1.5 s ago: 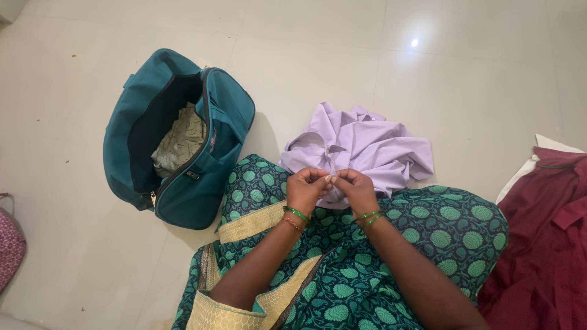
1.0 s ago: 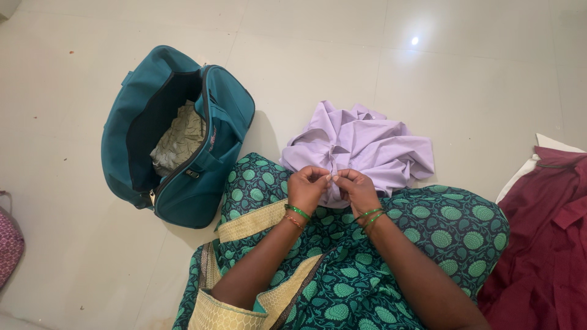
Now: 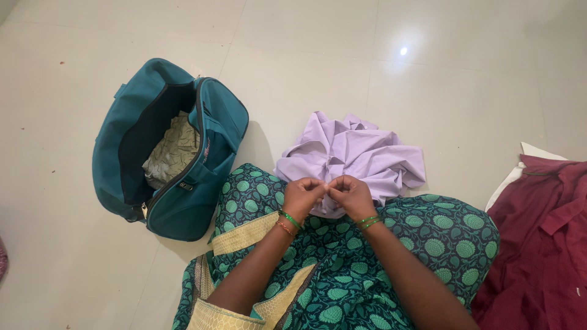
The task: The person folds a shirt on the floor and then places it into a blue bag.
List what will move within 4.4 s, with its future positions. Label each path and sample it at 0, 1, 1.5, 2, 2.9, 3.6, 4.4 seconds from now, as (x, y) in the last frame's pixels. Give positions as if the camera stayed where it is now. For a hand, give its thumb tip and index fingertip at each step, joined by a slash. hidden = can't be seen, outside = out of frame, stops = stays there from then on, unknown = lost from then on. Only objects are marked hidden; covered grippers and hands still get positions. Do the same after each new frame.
lavender button-up shirt: (350, 159) (349, 160) (341, 167) (346, 161) (344, 159) (347, 156) (351, 157)
left hand: (325, 187)/(324, 186) (329, 173)/(326, 166) (301, 124)/(297, 117) (313, 174)/(307, 161) (308, 168)/(307, 168) (326, 179)/(318, 167) (334, 180)/(331, 176)
right hand: (329, 189)/(330, 188) (337, 178)/(336, 179) (377, 165)/(378, 162) (355, 193)/(358, 192) (342, 180)/(341, 179) (343, 172)/(347, 170) (338, 181)/(340, 179)

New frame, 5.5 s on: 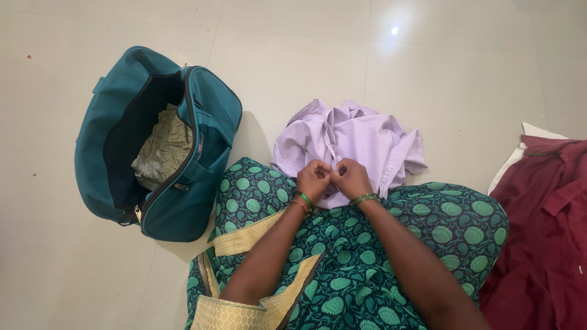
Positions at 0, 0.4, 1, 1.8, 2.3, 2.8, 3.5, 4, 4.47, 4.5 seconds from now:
left hand: (330, 174)/(327, 170) (330, 173)/(330, 169) (329, 173)/(328, 170) (329, 174)/(329, 170) (328, 170)/(325, 168) (326, 167)/(325, 164) (323, 161)/(320, 154) (320, 174)/(317, 170) (317, 174)/(313, 172) (317, 174)/(312, 173)
right hand: (335, 173)/(339, 172) (333, 173)/(337, 173) (334, 174)/(334, 173) (332, 174)/(334, 174) (328, 174)/(333, 172) (331, 173)/(333, 171) (333, 169)/(332, 166) (356, 170)/(359, 168) (356, 179)/(357, 171) (356, 180)/(355, 171)

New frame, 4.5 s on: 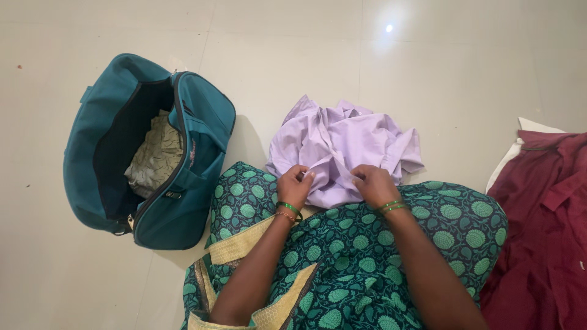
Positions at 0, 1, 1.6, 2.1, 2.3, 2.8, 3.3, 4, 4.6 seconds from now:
left hand: (313, 175)/(309, 173) (329, 192)/(327, 191) (324, 193)/(320, 193) (323, 189)/(323, 188) (323, 187)/(323, 185) (327, 186)/(325, 184) (329, 187)/(327, 185) stops
right hand: (353, 180)/(352, 171) (334, 192)/(336, 190) (330, 192)/(333, 189) (330, 188)/(335, 184) (331, 186)/(334, 181) (334, 188)/(334, 185) (333, 187)/(334, 186) (334, 184)/(336, 183) (340, 188)/(338, 187)

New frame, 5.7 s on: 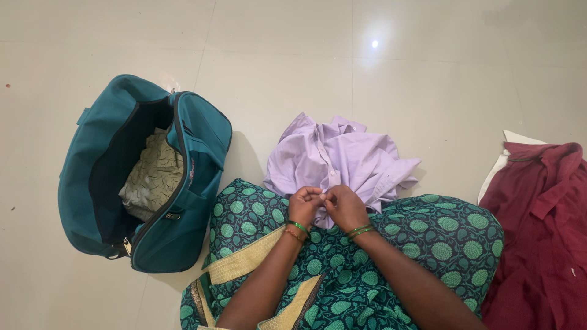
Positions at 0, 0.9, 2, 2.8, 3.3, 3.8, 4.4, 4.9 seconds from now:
left hand: (323, 196)/(321, 192) (311, 162)/(309, 155) (321, 185)/(312, 182) (323, 216)/(327, 211) (333, 216)/(331, 212) (333, 213)/(333, 208) (329, 211)/(326, 207) (328, 210)/(327, 207)
right hand: (324, 199)/(330, 198) (336, 194)/(339, 183) (359, 198)/(358, 191) (337, 220)/(334, 214) (338, 216)/(337, 213) (338, 214)/(345, 211) (337, 212)/(335, 210) (337, 213)/(335, 213)

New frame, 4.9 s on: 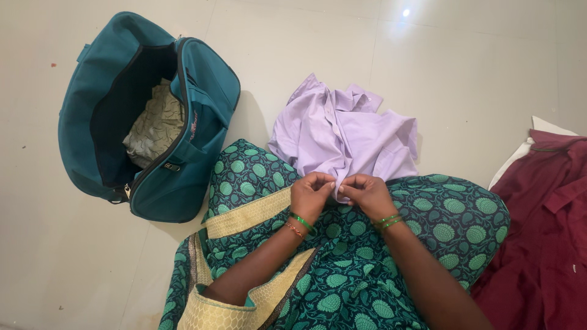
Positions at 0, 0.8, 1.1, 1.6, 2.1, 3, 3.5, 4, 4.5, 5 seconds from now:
left hand: (333, 183)/(332, 181) (335, 178)/(333, 172) (338, 176)/(334, 168) (339, 161)/(336, 154) (329, 161)/(328, 159) (343, 166)/(341, 159) (330, 187)/(327, 185) (342, 191)/(339, 188) (338, 180)/(340, 172) (338, 180)/(336, 174)
right hand: (342, 187)/(340, 187) (337, 184)/(342, 180) (344, 177)/(344, 178) (348, 164)/(343, 167) (370, 161)/(372, 158) (370, 166)/(370, 158) (354, 189)/(354, 189) (360, 182)/(359, 180) (345, 181)/(350, 180) (344, 180)/(346, 178)

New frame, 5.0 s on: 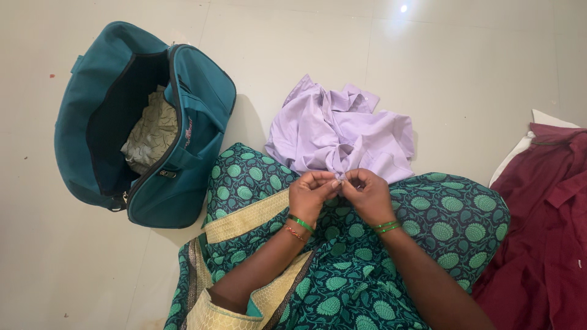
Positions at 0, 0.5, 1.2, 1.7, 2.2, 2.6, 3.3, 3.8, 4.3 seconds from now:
lavender button-up shirt: (339, 134) (336, 133) (336, 132) (339, 133) (342, 137) (341, 142) (344, 146) (342, 149) (338, 150)
left hand: (335, 183)/(333, 177) (332, 178)/(328, 174) (333, 180)/(331, 177) (331, 177)/(326, 173) (332, 177)/(326, 174) (338, 178)/(332, 173) (342, 179)/(334, 170) (322, 187)/(322, 175) (288, 115)/(272, 95)
right hand: (342, 182)/(344, 180) (342, 180)/(341, 179) (338, 182)/(338, 179) (333, 184)/(338, 181) (339, 185)/(344, 183) (347, 186)/(350, 182) (352, 182)/(350, 181) (354, 193)/(354, 187) (323, 219)/(319, 208)

